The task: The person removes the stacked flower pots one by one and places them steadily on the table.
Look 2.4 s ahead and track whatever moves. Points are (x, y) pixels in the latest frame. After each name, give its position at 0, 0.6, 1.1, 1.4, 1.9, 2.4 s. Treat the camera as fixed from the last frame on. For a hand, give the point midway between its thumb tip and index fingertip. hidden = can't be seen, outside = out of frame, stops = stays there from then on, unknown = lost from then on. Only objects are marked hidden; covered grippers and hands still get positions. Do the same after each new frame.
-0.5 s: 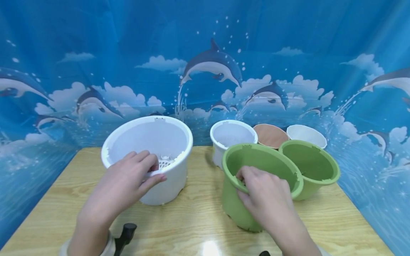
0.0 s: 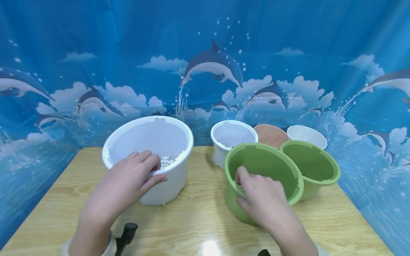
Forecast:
large white plastic flower pot: (151, 157) (151, 157) (154, 159) (159, 160) (169, 161) (178, 161)
left hand: (163, 177) (165, 176) (171, 178) (175, 180) (182, 183) (190, 183)

